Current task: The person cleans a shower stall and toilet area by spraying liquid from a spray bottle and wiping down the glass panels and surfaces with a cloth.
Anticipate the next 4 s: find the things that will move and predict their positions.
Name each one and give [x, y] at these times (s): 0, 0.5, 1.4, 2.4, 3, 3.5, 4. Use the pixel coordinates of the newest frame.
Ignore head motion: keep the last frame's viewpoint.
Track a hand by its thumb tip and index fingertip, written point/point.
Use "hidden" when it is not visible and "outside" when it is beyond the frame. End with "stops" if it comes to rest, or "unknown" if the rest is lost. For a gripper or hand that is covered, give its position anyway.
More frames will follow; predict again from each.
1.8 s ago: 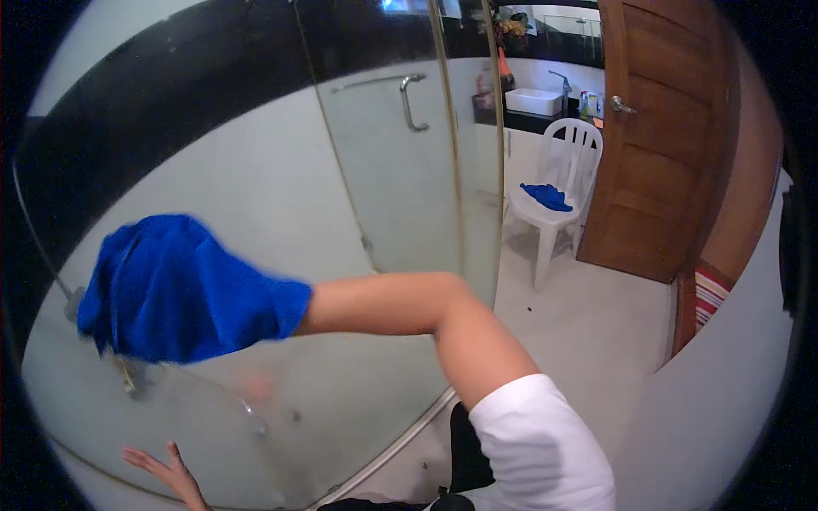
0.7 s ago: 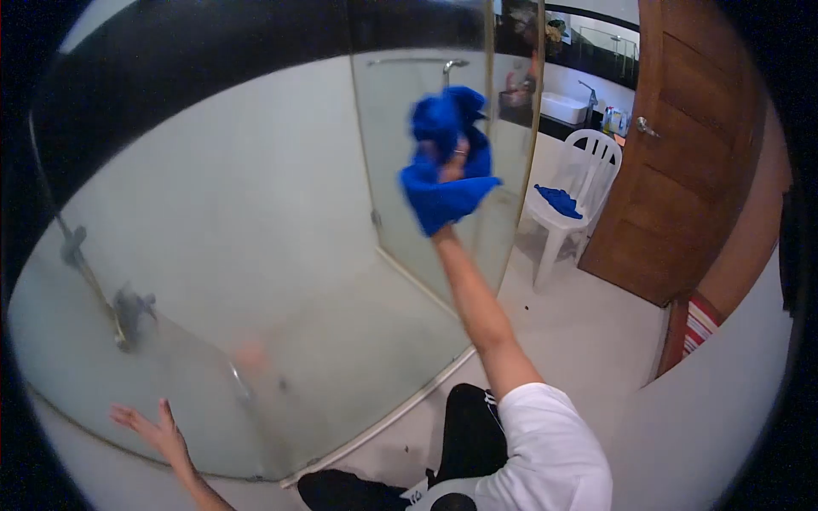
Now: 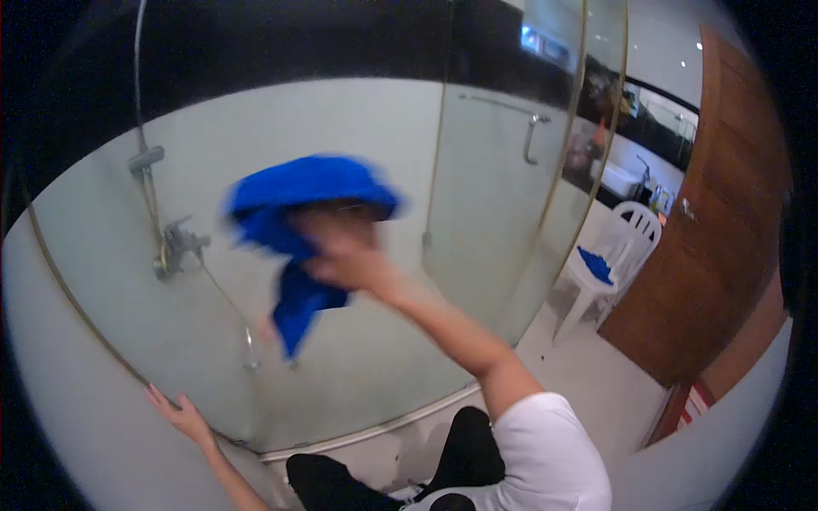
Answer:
blue cleaning cloth: [307, 224] [539, 182] [138, 351] [97, 140] [49, 248] [376, 388] [390, 200]
spray bottle of blue liquid with red and white trigger: hidden hidden outside outside outside [250, 464] [301, 439]
left hand: [175, 394]/[149, 384] [193, 353]/[153, 353] [201, 452]/[175, 449] unknown
right hand: [318, 255]/[299, 219] [528, 163]/[538, 153] [137, 350]/[127, 347] [113, 133]/[102, 110] [61, 266]/[48, 259] [381, 394]/[361, 394] [403, 199]/[391, 160]

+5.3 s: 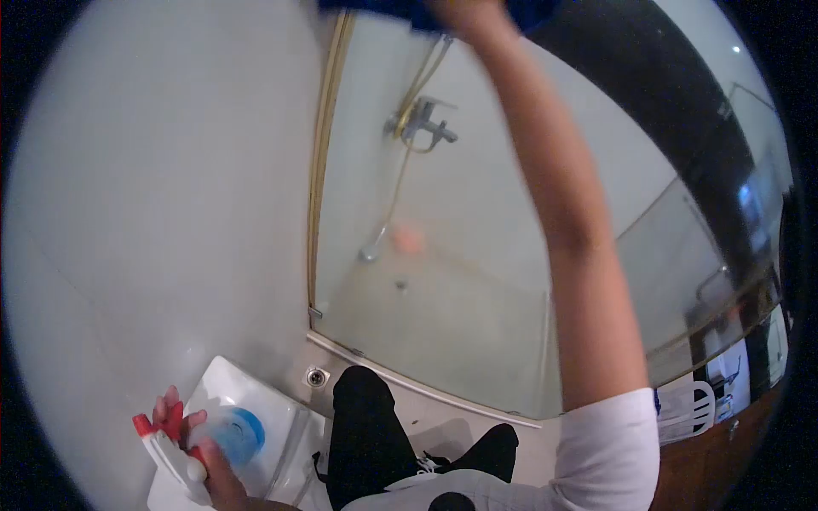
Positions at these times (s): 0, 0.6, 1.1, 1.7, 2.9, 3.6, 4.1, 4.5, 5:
blue cleaning cloth: [415, 10] [412, 236] [571, 158] [665, 241] hidden [697, 330] [478, 179] [723, 238] [753, 298]
spray bottle of blue liquid with red and white trigger: [207, 445] [200, 436] [194, 430] [362, 385] hidden [410, 369] [399, 369] [440, 379] [435, 375]
left hand: [201, 432]/[150, 396] [202, 432]/[161, 407] [213, 430]/[157, 397] [426, 389]/[421, 335] unknown
right hand: outside [409, 234]/[413, 212] [574, 182]/[576, 158] [674, 233]/[684, 217] unknown

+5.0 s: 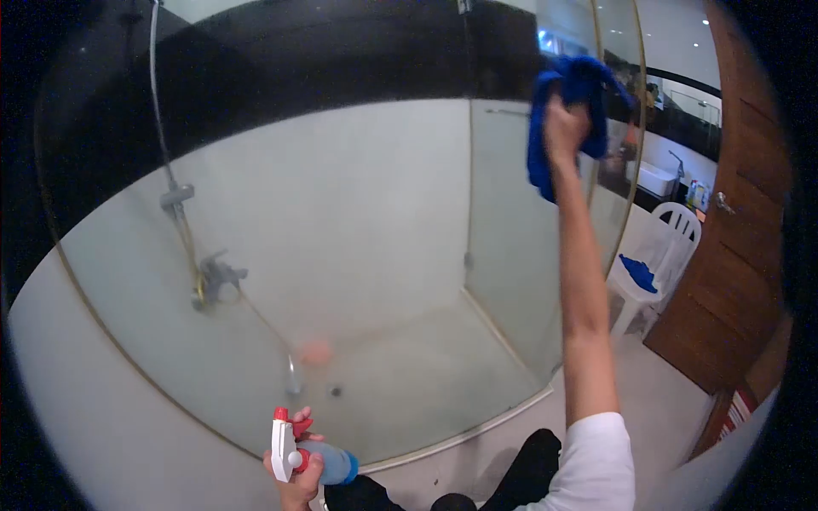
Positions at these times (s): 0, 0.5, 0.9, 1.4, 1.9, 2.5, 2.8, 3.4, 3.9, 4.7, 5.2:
blue cleaning cloth: [573, 112] [165, 248] [482, 102] [603, 269] [513, 385] [560, 365] [473, 342] [565, 306] [519, 390] [543, 374] [561, 313]
spray bottle of blue liquid with red and white trigger: [311, 459] [303, 460] [358, 452] [420, 428] [433, 439] [486, 400] [402, 440] [394, 448] [486, 410] [468, 430] [438, 427]
left hand: [319, 456]/[293, 415] [315, 456]/[270, 421] [364, 446]/[335, 413] [428, 425]/[407, 390] [440, 440]/[439, 423] [491, 407]/[490, 383] [403, 439]/[386, 410] [395, 441]/[383, 424] [488, 409]/[487, 387] [471, 430]/[472, 407] [442, 428]/[433, 401]
right hand: [549, 89]/[557, 93] [149, 268]/[143, 263] [511, 91]/[521, 59] [606, 259]/[612, 258] [524, 375]/[524, 373] [570, 355]/[567, 353] [460, 358]/[475, 342] [556, 311]/[566, 303] [531, 375]/[526, 378] [545, 361]/[547, 362] [552, 316]/[562, 309]

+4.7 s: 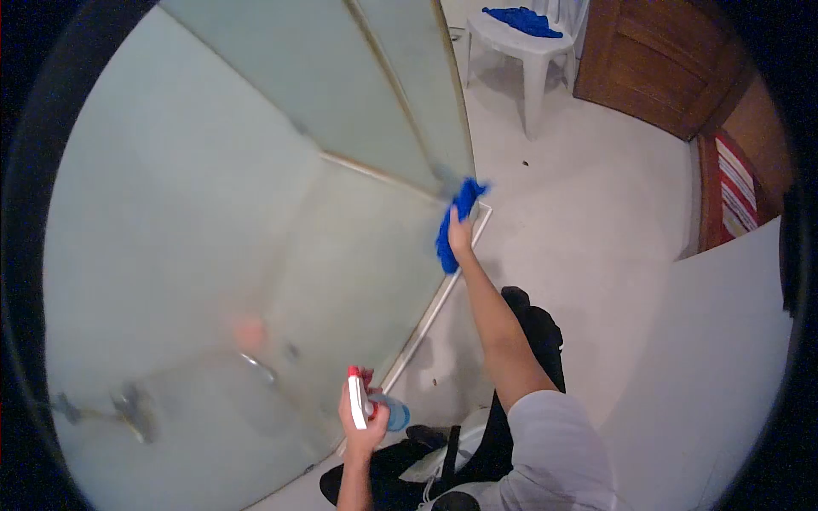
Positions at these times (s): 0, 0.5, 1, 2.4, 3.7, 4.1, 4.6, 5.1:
blue cleaning cloth: [458, 220] [400, 154] [376, 298] [284, 239] [295, 321] [261, 320] [212, 299] [206, 412]
spray bottle of blue liquid with red and white trigger: [374, 406] [331, 434] [334, 447] [308, 480] outside outside outside [321, 508]
left hand: [381, 402]/[362, 370] [336, 432]/[304, 405] [336, 444]/[306, 421] [316, 473]/[280, 448] outside/[281, 499] [313, 510]/[282, 501] [312, 509]/[281, 498] [321, 505]/[291, 497]
right hand: [449, 204]/[455, 199] [386, 169]/[397, 146] [335, 299]/[347, 263] [276, 259]/[293, 219] [270, 338]/[290, 318] [270, 333]/[253, 305] [204, 330]/[199, 304] [221, 412]/[206, 403]

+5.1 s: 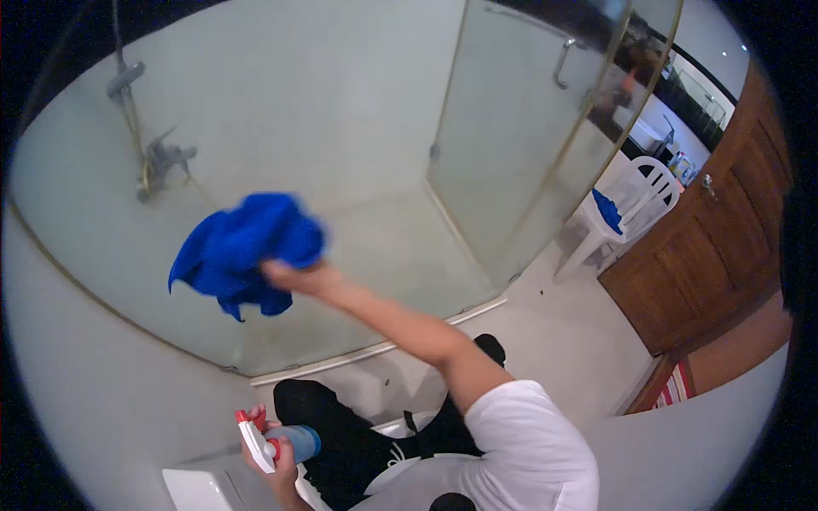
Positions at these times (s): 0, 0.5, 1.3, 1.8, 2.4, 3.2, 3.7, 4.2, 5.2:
blue cleaning cloth: [249, 253] [555, 203] outside [323, 332] [181, 260] [288, 271] [129, 212] [235, 359] [210, 370]
spray bottle of blue liquid with red and white trigger: [279, 443] [318, 419] [240, 461] [244, 479] [230, 465] [217, 433] [214, 461] [197, 464] [221, 474]
left hand: [282, 439]/[245, 412] [325, 417]/[306, 380] [248, 456]/[216, 428] [253, 472]/[226, 447] [238, 461]/[211, 439] [224, 431]/[207, 414] [217, 454]/[187, 442] [208, 462]/[177, 449] [234, 471]/[198, 460]
right hand: [269, 267]/[260, 245] [539, 197]/[541, 194] outside [324, 341]/[311, 331] [211, 262]/[166, 253] [324, 277]/[273, 262] [123, 199]/[95, 168] [234, 365]/[219, 361] [213, 375]/[200, 369]

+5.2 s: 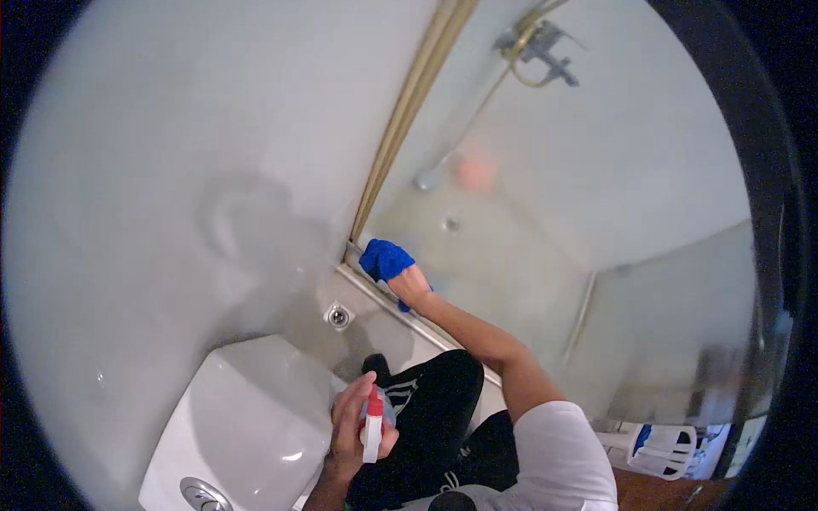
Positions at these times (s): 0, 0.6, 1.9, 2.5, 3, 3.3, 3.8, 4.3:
blue cleaning cloth: [387, 264] [630, 335] [530, 345] [576, 405] [612, 430] [629, 441] hidden hidden
spray bottle of blue liquid with red and white trigger: [376, 416] [376, 421] [400, 463] [537, 479] hidden hidden hidden hidden
left hand: [386, 418]/[365, 386] [383, 418]/[375, 388] [402, 460]/[402, 427] [540, 471]/[578, 433] unknown
right hand: [384, 270]/[377, 252] [618, 329]/[652, 328] [516, 349]/[514, 332] [575, 406]/[578, 395] [603, 457]/[611, 447] [628, 442]/[631, 430] unknown

